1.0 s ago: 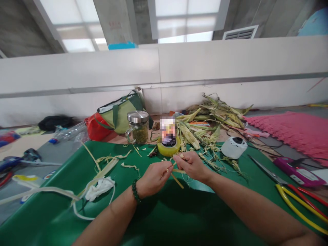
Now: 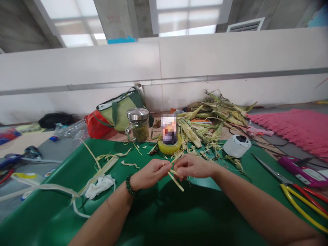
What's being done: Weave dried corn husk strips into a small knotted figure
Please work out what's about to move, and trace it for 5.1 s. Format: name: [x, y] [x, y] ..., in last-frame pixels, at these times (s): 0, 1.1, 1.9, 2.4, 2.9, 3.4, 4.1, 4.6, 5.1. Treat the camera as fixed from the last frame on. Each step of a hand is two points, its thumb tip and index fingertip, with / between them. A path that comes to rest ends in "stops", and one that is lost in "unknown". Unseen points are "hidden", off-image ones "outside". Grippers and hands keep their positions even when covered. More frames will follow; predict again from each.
knotted corn husk figure: [171, 172] [166, 184] [173, 165] [170, 166] [171, 165] [175, 167] [172, 162] stops
left hand: [174, 164]/[163, 176] [173, 183]/[158, 187] [175, 169]/[172, 171] [176, 161]/[176, 172] [173, 164]/[171, 175] [175, 169]/[170, 181] [173, 161]/[166, 174] [173, 163]/[173, 168] [175, 167]/[175, 169]
right hand: [175, 169]/[181, 176] [168, 184]/[185, 188] [171, 167]/[180, 169] [170, 163]/[178, 170] [172, 164]/[177, 172] [171, 167]/[180, 174] [171, 159]/[181, 169] [172, 161]/[181, 168] [171, 163]/[182, 173]

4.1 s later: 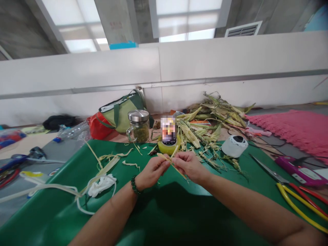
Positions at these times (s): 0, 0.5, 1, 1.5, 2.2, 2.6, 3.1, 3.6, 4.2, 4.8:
knotted corn husk figure: [171, 161] [170, 161] [171, 161] [172, 170] [172, 174] [171, 167] [172, 175] [173, 176] [172, 177] [170, 180]
left hand: [172, 160]/[165, 173] [172, 162]/[173, 167] [174, 166]/[174, 168] [172, 170]/[174, 174] [171, 170]/[172, 177] [174, 168]/[172, 167] [175, 171]/[173, 167] [175, 173]/[176, 181] [175, 172]/[176, 181] [175, 175]/[174, 189]
right hand: [170, 158]/[179, 168] [171, 160]/[180, 167] [170, 162]/[181, 172] [171, 165]/[181, 180] [173, 165]/[184, 181] [170, 162]/[181, 173] [172, 167]/[182, 179] [173, 169]/[186, 179] [172, 167]/[185, 179] [170, 177]/[180, 191]

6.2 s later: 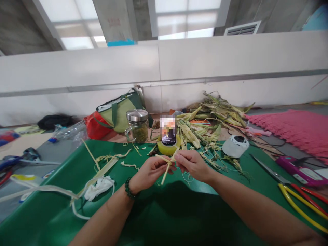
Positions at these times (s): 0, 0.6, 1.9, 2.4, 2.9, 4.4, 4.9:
left hand: [175, 166]/[178, 170] [173, 161]/[170, 173] [172, 159]/[176, 165] [176, 161]/[176, 162] [177, 161]/[171, 160] [174, 157]/[178, 166] [179, 164]/[175, 172]
right hand: [174, 155]/[180, 169] [172, 155]/[177, 169] [174, 159]/[175, 163] [175, 161]/[177, 166] [168, 163]/[170, 163] [172, 158]/[179, 155] [172, 156]/[179, 154]

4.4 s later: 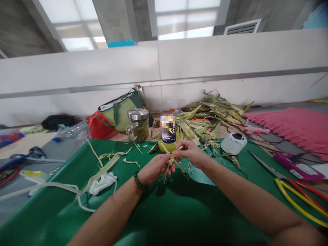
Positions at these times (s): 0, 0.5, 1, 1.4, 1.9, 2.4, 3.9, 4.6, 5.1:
knotted corn husk figure: [171, 161] [174, 158] [172, 160] [169, 157] [170, 155] [169, 155] [170, 165] [175, 178] [175, 178]
left hand: [173, 153]/[178, 162] [178, 160]/[175, 168] [172, 152]/[176, 168] [175, 153]/[172, 160] [176, 154]/[172, 161] [179, 156]/[173, 160] [178, 161]/[175, 164] [172, 160]/[165, 148] [170, 154]/[171, 153]
right hand: [172, 154]/[178, 152] [172, 152]/[178, 151] [172, 153]/[178, 152] [172, 152]/[176, 151] [170, 152]/[174, 156] [169, 152]/[175, 157] [173, 147]/[178, 153] [195, 136]/[197, 134] [198, 126]/[199, 123]

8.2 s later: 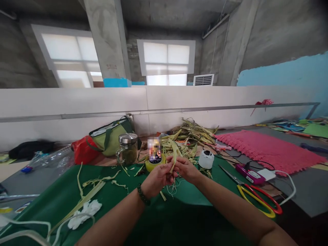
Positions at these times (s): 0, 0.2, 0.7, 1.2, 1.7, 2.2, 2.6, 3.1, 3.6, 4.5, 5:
wide pale corn husk piece: [174, 154] [174, 155] [173, 171] [175, 175] [180, 173] [197, 152] [168, 168] [168, 166] [166, 168] [170, 172] [170, 169]
left hand: [174, 163]/[177, 171] [176, 166]/[174, 171] [178, 175]/[175, 182] [177, 176]/[176, 183] [171, 172]/[167, 173] [90, 167]/[107, 158] [176, 172]/[174, 178] [172, 171]/[171, 177] [168, 169]/[166, 172] [174, 175]/[171, 175] [173, 176]/[171, 177]
right hand: [173, 162]/[168, 163] [173, 164]/[168, 163] [169, 169]/[177, 175] [174, 163]/[179, 174] [179, 169]/[179, 165] [183, 154]/[186, 159] [169, 172]/[175, 180] [168, 174]/[171, 168] [170, 178]/[168, 177] [169, 174]/[172, 174] [170, 174]/[171, 176]

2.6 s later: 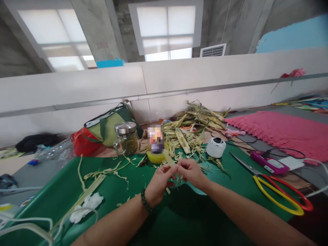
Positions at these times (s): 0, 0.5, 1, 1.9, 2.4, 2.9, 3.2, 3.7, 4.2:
wide pale corn husk piece: [170, 161] [171, 158] [168, 161] [173, 165] [174, 162] [170, 162] [179, 169] [176, 167] [167, 164]
left hand: [180, 166]/[178, 173] [175, 165]/[174, 170] [171, 162]/[169, 165] [178, 169]/[175, 169] [177, 170]/[174, 171] [173, 168]/[171, 168] [175, 167]/[174, 168] [177, 167]/[175, 170] [174, 166]/[171, 170]
right hand: [172, 166]/[180, 174] [171, 168]/[175, 160] [173, 172]/[171, 171] [172, 167]/[176, 166] [173, 167]/[175, 169] [174, 170]/[172, 171] [174, 168]/[173, 172] [171, 168]/[176, 162] [172, 170]/[174, 169]

